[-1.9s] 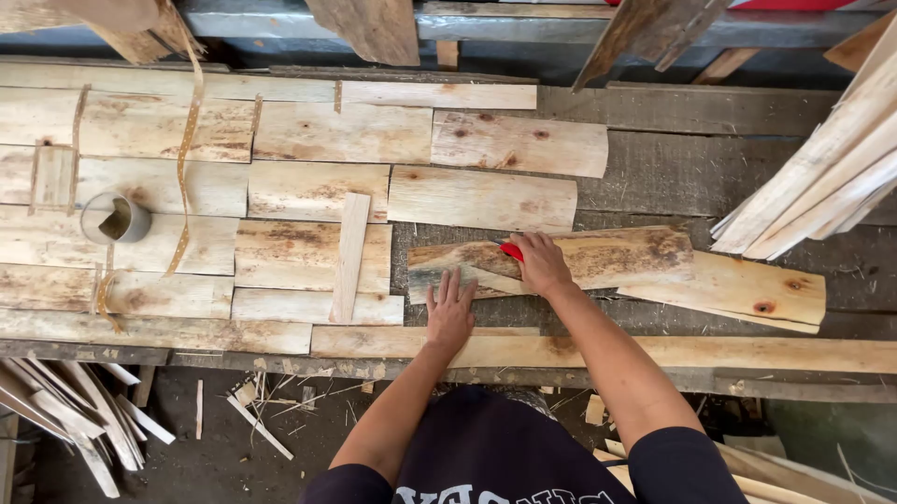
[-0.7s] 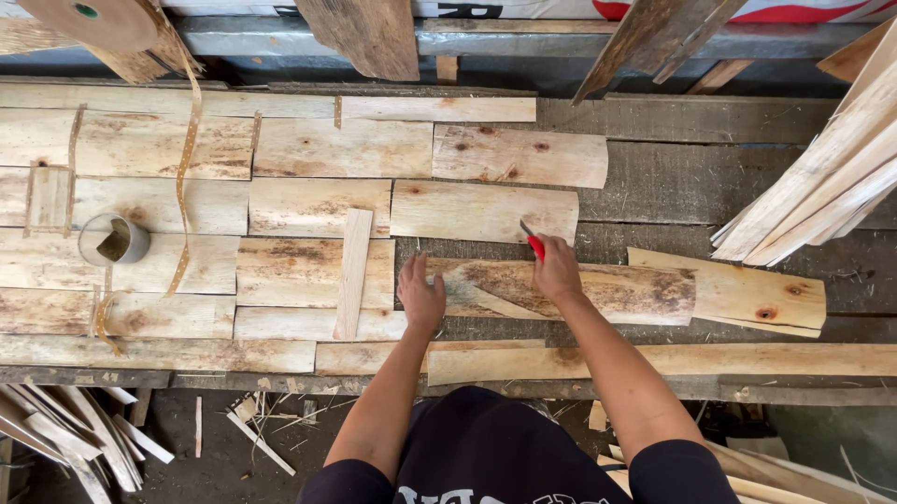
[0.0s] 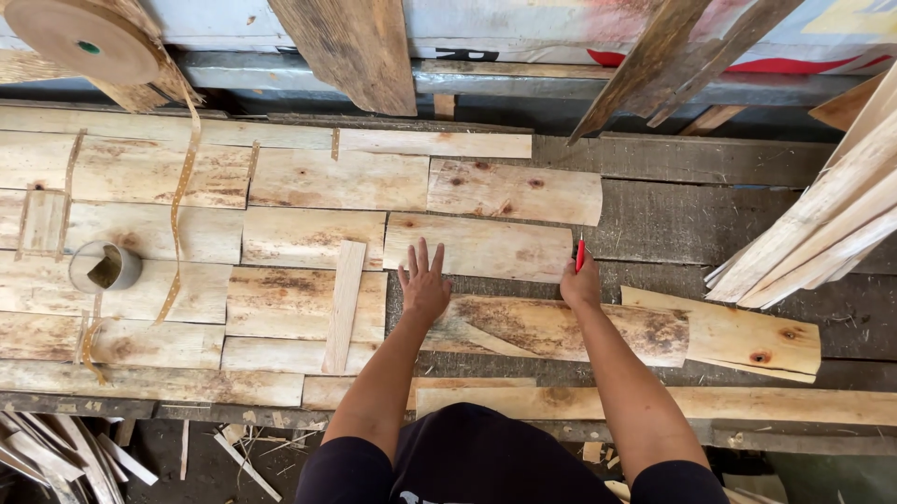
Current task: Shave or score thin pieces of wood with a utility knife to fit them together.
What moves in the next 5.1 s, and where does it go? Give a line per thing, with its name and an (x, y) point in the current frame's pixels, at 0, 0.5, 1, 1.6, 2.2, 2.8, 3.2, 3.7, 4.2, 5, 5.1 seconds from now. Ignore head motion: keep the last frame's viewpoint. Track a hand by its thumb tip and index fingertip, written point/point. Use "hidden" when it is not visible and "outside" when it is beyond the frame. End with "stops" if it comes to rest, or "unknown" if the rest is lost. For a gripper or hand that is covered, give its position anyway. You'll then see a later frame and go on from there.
red utility knife: (580, 255) (579, 244) (576, 244) (571, 246) (555, 231) (578, 220) (579, 218) (581, 218) (574, 220) (552, 230) (554, 229)
left hand: (450, 281)/(439, 242) (453, 279)/(441, 241) (454, 278)/(442, 241) (454, 281)/(443, 245) (460, 263)/(447, 240) (459, 250)/(443, 201) (459, 250)/(443, 198) (459, 250)/(443, 198) (459, 249)/(444, 203) stops
right hand: (570, 258)/(582, 248) (567, 245)/(571, 245) (567, 244)/(572, 240) (564, 251)/(569, 242) (553, 245)/(566, 219) (570, 231)/(586, 212) (571, 226)/(590, 207) (572, 224)/(592, 204) (567, 228)/(585, 206) (552, 243)/(560, 216) (552, 243)/(562, 217)

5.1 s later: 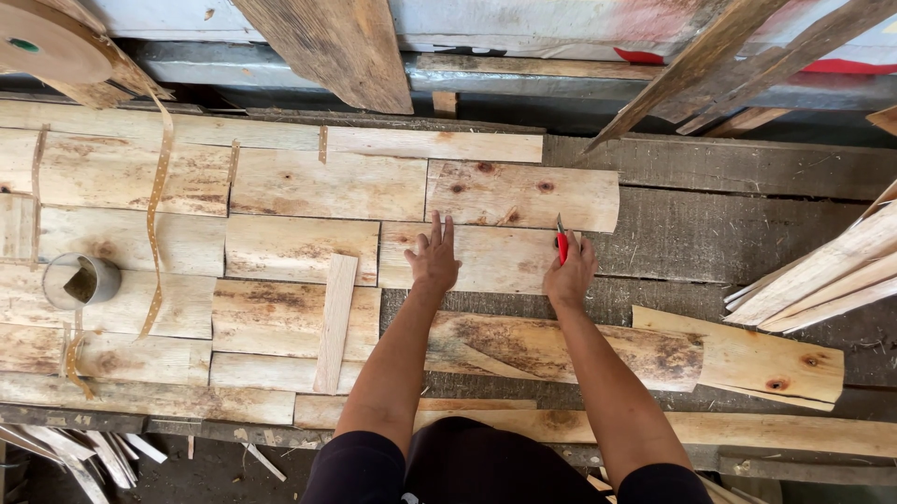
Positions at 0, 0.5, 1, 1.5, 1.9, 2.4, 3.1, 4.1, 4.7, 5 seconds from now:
red utility knife: (562, 244) (544, 246) (495, 256) (495, 257) (490, 262) (499, 266) (529, 259) (508, 299) (504, 276) (504, 277)
long dark-stained wood veneer sheet: (556, 350) (556, 350) (556, 350) (556, 350) (556, 350) (556, 350) (556, 350) (551, 339) (543, 326) (541, 326)
left hand: (459, 265)/(448, 216) (458, 264)/(451, 219) (457, 265)/(454, 227) (458, 290)/(457, 254) (459, 287)/(459, 255) (457, 286)/(459, 254) (455, 284)/(457, 252) (438, 283)/(454, 248) (465, 304)/(452, 252) (466, 304)/(452, 251)
right hand: (560, 259)/(572, 231) (549, 261)/(561, 231) (507, 270)/(505, 241) (505, 270)/(504, 242) (503, 274)/(501, 244) (507, 279)/(501, 248) (529, 270)/(538, 239) (498, 325)/(517, 304) (493, 307)/(515, 283) (491, 306)/(517, 283)

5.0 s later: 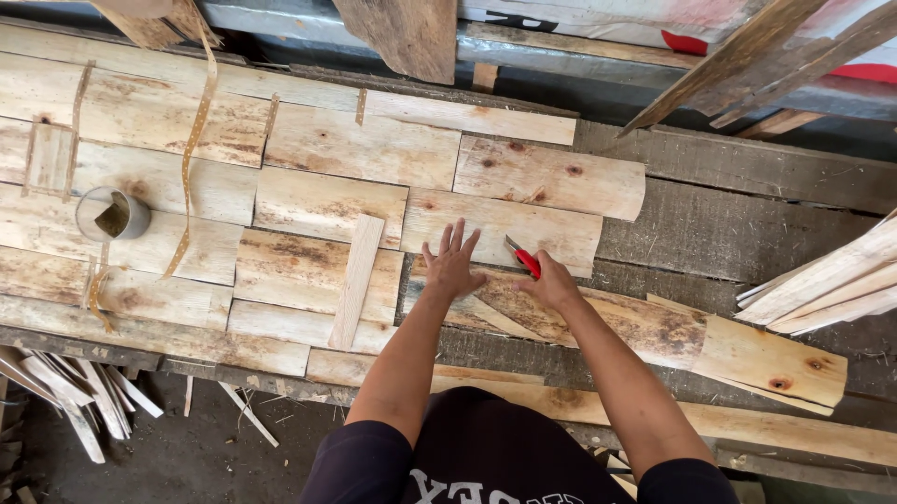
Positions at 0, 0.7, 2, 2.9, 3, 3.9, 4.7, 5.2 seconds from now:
red utility knife: (526, 259) (557, 276) (555, 262) (539, 282) stops
left hand: (486, 282)/(477, 229) (485, 283)/(479, 227) (489, 279)/(476, 227) (487, 275)/(476, 224) (487, 274)/(476, 223) (481, 284)/(488, 249) (528, 312)/(523, 260) (533, 332)/(520, 265)
right hand: (511, 286)/(537, 267) (545, 297)/(571, 281) (539, 283)/(564, 271) (520, 303)/(543, 275) (520, 304)/(543, 276) (521, 307)/(553, 259) stops

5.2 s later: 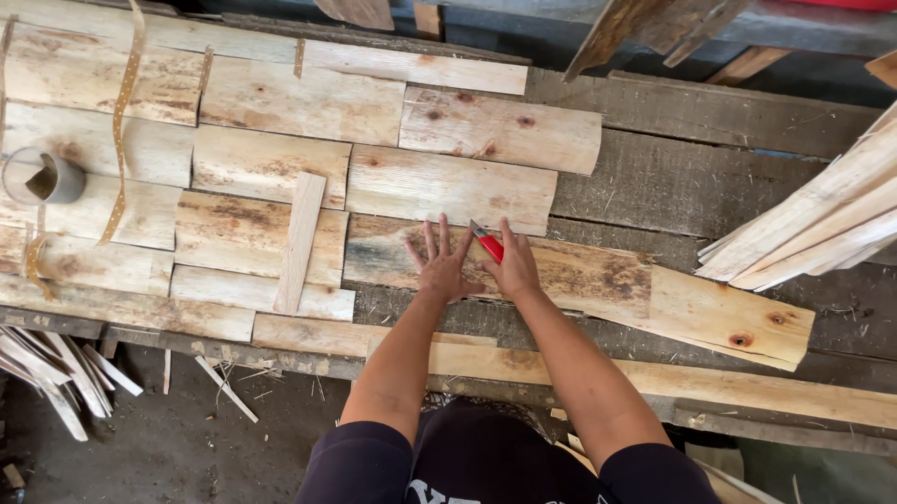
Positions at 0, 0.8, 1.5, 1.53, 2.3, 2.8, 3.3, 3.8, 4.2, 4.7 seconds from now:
red utility knife: (489, 244) (518, 266) (511, 264) (510, 265) (512, 266) (578, 258) (647, 270) stops
left hand: (485, 295)/(471, 227) (486, 293)/(470, 223) (477, 278)/(479, 233) (474, 277)/(480, 237) (507, 282)/(495, 245) (506, 288)/(507, 247) (494, 292)/(503, 246) (508, 274)/(500, 244) (562, 296)/(542, 253) (560, 295)/(540, 253)
right hand: (476, 265)/(505, 215) (525, 277)/(529, 245) (519, 278)/(519, 243) (518, 279)/(519, 243) (517, 280)/(517, 248) (571, 263)/(576, 247) (649, 285)/(660, 257) (653, 279)/(658, 259) (651, 282)/(656, 265) (655, 279)/(663, 266)

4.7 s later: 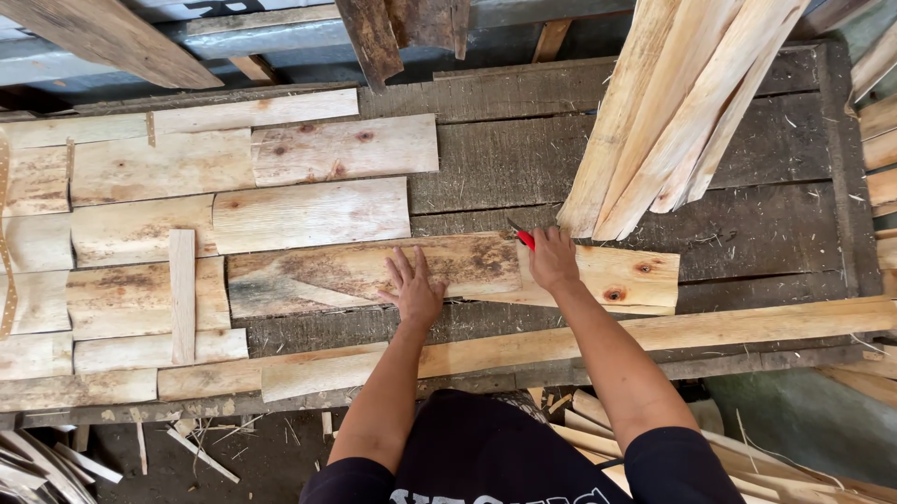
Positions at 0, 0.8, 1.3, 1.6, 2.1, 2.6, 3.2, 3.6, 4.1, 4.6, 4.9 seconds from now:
red utility knife: (524, 237) (527, 233) (552, 237) (580, 239) (603, 235) (599, 224) (447, 231) (384, 244) (377, 247) (349, 253) (347, 251)
long dark-stained wood veneer sheet: (373, 274) (374, 271) (374, 271) (373, 271) (372, 269) (370, 269) (355, 266) (355, 266) (351, 263) (364, 266) (375, 271)
yellowish wood veneer sheet with two knots and a split edge: (577, 277) (585, 279) (611, 281) (632, 287) (648, 277) (668, 278) (486, 276) (397, 275) (401, 273) (393, 276) (386, 283)
left hand: (445, 281)/(417, 245) (445, 279)/(419, 243) (445, 279)/(419, 244) (445, 278)/(418, 242) (441, 279)/(418, 239) (430, 280)/(417, 241) (393, 270)/(393, 263) (320, 273)/(315, 270) (258, 288)/(249, 271) (252, 272)/(242, 270) (261, 275)/(263, 284)
right hand: (530, 249)/(535, 235) (534, 245)/(540, 233) (557, 247)/(562, 240) (584, 248)/(588, 241) (603, 244)/(610, 238) (602, 235)/(611, 232) (449, 241)/(454, 227) (383, 250)/(392, 242) (384, 259)/(385, 244) (354, 263)/(353, 244) (351, 257)/(354, 238)

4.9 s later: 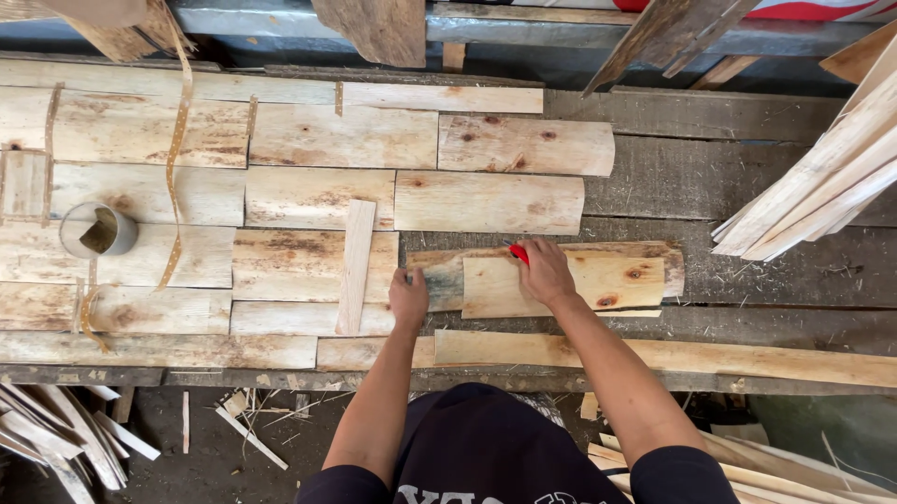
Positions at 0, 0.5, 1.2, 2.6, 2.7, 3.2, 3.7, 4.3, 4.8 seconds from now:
red utility knife: (517, 252) (517, 261) (570, 278) (587, 278) (588, 277) (607, 264) (547, 253) (520, 263) (562, 273)
long dark-stained wood veneer sheet: (544, 273) (548, 274) (631, 297) (649, 295) (663, 287) (700, 289) stops
yellowish wood veneer sheet with two knots and a split edge: (563, 286) (568, 289) (644, 310) (651, 313) (654, 313) (668, 302) (554, 281) (503, 282) (532, 289)
left hand: (418, 268)/(412, 277) (412, 268)/(416, 272) (499, 273)/(497, 275) (508, 293)/(506, 278) (512, 291)/(508, 276) (556, 274)/(550, 275) (463, 262)/(453, 253) (459, 277)/(445, 256) (513, 316)/(503, 275)
right hand: (522, 258)/(525, 240) (520, 270)/(522, 256) (567, 284)/(576, 268) (588, 304)/(600, 272) (591, 302)/(600, 272) (605, 278)/(617, 268) (544, 264)/(558, 252) (511, 271)/(532, 258) (555, 283)/(574, 262)

